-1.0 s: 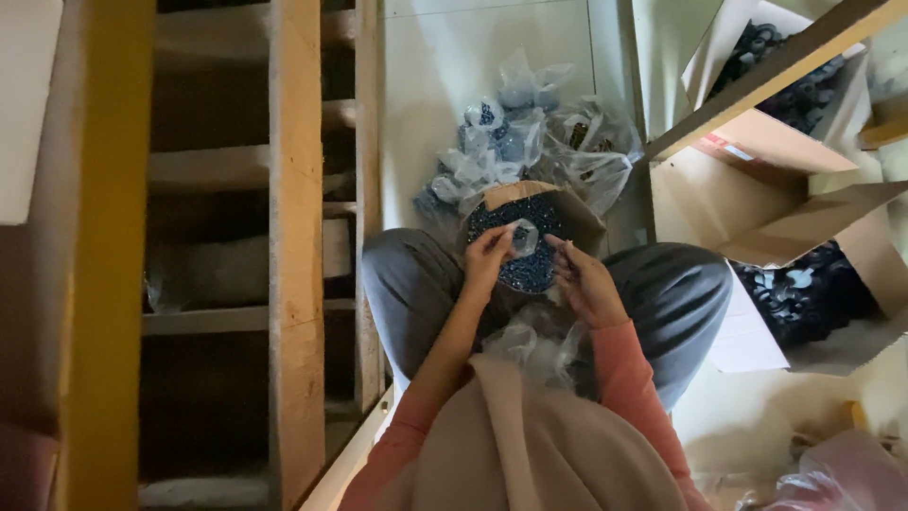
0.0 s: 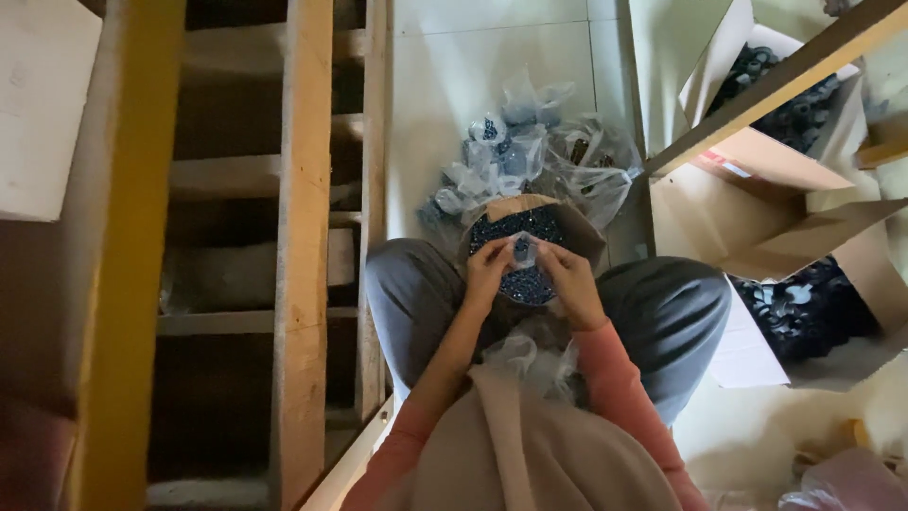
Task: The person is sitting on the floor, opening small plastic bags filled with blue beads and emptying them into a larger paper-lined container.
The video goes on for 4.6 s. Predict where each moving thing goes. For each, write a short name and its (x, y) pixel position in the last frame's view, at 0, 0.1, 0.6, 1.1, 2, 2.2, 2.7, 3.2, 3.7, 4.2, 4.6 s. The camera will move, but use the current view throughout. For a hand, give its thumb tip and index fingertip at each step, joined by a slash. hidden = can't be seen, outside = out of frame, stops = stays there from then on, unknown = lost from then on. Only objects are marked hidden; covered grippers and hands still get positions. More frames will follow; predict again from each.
right hand: (543, 247)/(536, 238) (540, 247)/(535, 234) (568, 252)/(547, 251) (562, 260)/(554, 253) (561, 266)/(553, 253) (556, 259)/(548, 240) (550, 247)/(538, 230) (546, 243)/(535, 231) (533, 241)/(536, 225) (564, 249)/(552, 251) (546, 249)/(551, 246)

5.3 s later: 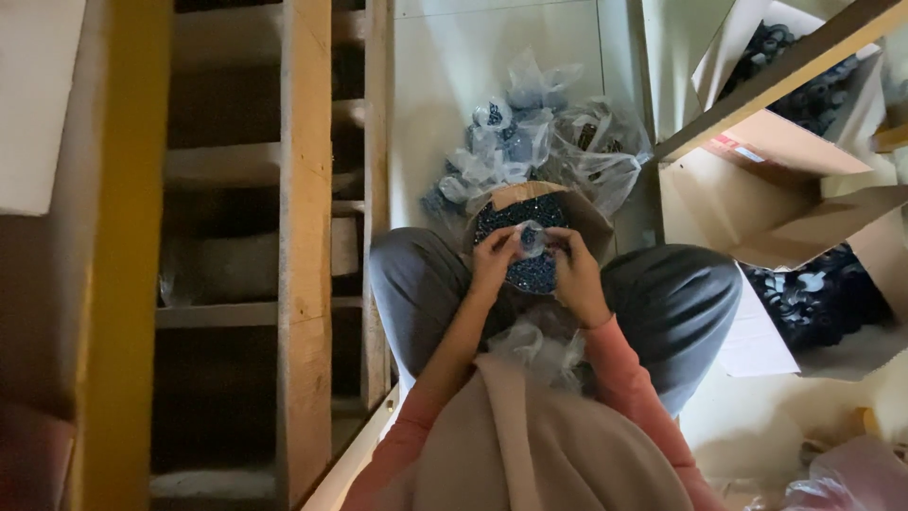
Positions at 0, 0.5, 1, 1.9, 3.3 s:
small clear plastic bag of blue beads: (529, 240) (531, 238) (531, 238) (530, 238) (554, 215)
left hand: (520, 233)/(519, 229) (517, 233)/(516, 228) (519, 231)/(518, 227) (516, 231)/(516, 226) (551, 293)/(538, 302)
right hand: (557, 248)/(548, 228) (554, 246)/(557, 232) (565, 259)/(568, 229) (545, 253)/(551, 250) (529, 272)/(531, 249)

